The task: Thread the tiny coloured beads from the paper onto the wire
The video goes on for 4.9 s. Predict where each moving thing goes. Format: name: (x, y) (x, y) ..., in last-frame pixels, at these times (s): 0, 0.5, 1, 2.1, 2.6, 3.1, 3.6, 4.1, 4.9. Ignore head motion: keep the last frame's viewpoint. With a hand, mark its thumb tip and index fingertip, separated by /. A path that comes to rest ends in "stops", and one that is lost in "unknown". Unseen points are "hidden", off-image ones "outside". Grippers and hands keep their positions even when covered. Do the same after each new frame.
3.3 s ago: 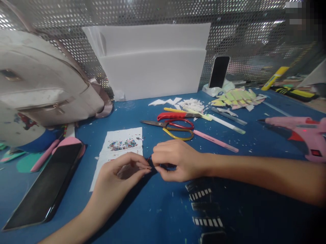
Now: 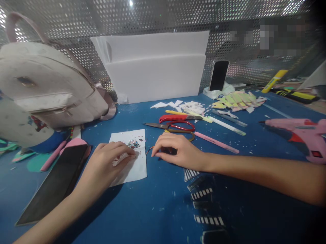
left hand: (133, 156)/(135, 157) (126, 153)/(130, 154) (129, 154)/(131, 155) (137, 163)/(138, 161) stops
right hand: (157, 155)/(154, 158) (157, 155)/(155, 158) (157, 155)/(154, 159) (159, 158)/(161, 161) stops

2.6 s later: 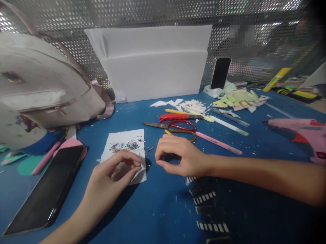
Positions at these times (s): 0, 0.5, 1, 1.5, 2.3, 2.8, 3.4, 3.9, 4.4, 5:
left hand: (135, 167)/(138, 165) (136, 167)/(139, 165) (135, 167)/(137, 165) (135, 166)/(138, 164) (135, 166)/(137, 164) (136, 168)/(140, 166) (138, 169)/(143, 171) (145, 172)/(146, 170) (150, 178)/(150, 176) (145, 173)/(149, 166)
right hand: (159, 162)/(162, 166) (160, 162)/(162, 166) (159, 162)/(161, 165) (160, 163)/(162, 166) (160, 163)/(162, 166) (160, 163)/(162, 165) (159, 165)/(161, 167) (157, 175)/(153, 172) (158, 164)/(157, 166) (158, 164)/(159, 166)

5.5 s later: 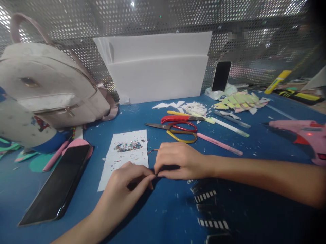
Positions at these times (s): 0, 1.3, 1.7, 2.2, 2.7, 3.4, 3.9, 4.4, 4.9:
left hand: (152, 175)/(154, 188) (154, 193)/(163, 196) (153, 188)/(163, 192) (125, 147)/(129, 144) (127, 150)/(131, 144) (127, 151)/(131, 144) (128, 151)/(131, 145) (128, 151)/(131, 143) (125, 151)/(129, 143)
right hand: (160, 175)/(159, 175) (159, 171)/(159, 173) (159, 171)/(158, 173) (160, 166)/(159, 169) stops

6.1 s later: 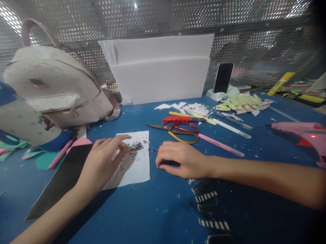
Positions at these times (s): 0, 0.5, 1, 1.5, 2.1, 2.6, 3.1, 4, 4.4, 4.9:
left hand: (127, 148)/(130, 141) (126, 151)/(132, 143) (127, 150)/(132, 141) (126, 152)/(131, 142) (143, 168)/(144, 166) (145, 168)/(144, 160) (144, 168)/(142, 159) stops
right hand: (162, 167)/(161, 169) (161, 167)/(161, 170) (161, 167)/(161, 170) (161, 166)/(160, 169) (163, 161)/(163, 164) (165, 162)/(165, 164) stops

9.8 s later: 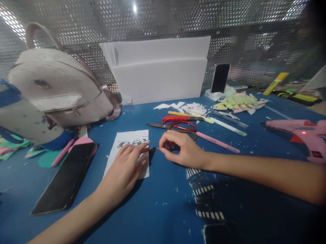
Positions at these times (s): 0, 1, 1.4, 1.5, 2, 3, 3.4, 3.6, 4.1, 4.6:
left hand: (141, 162)/(151, 146) (146, 163)/(151, 152) (148, 165)/(153, 156) (148, 165)/(153, 156) (145, 165)/(155, 154) (141, 158)/(139, 148) (142, 160)/(140, 150) (142, 161)/(141, 152) (141, 163)/(142, 152) (140, 164)/(140, 153)
right hand: (163, 149)/(163, 151) (165, 142)/(165, 143) (165, 143)/(165, 144) (164, 143)/(165, 145) (164, 142)/(165, 144) (166, 152)/(166, 153) (165, 155)/(166, 157) stops

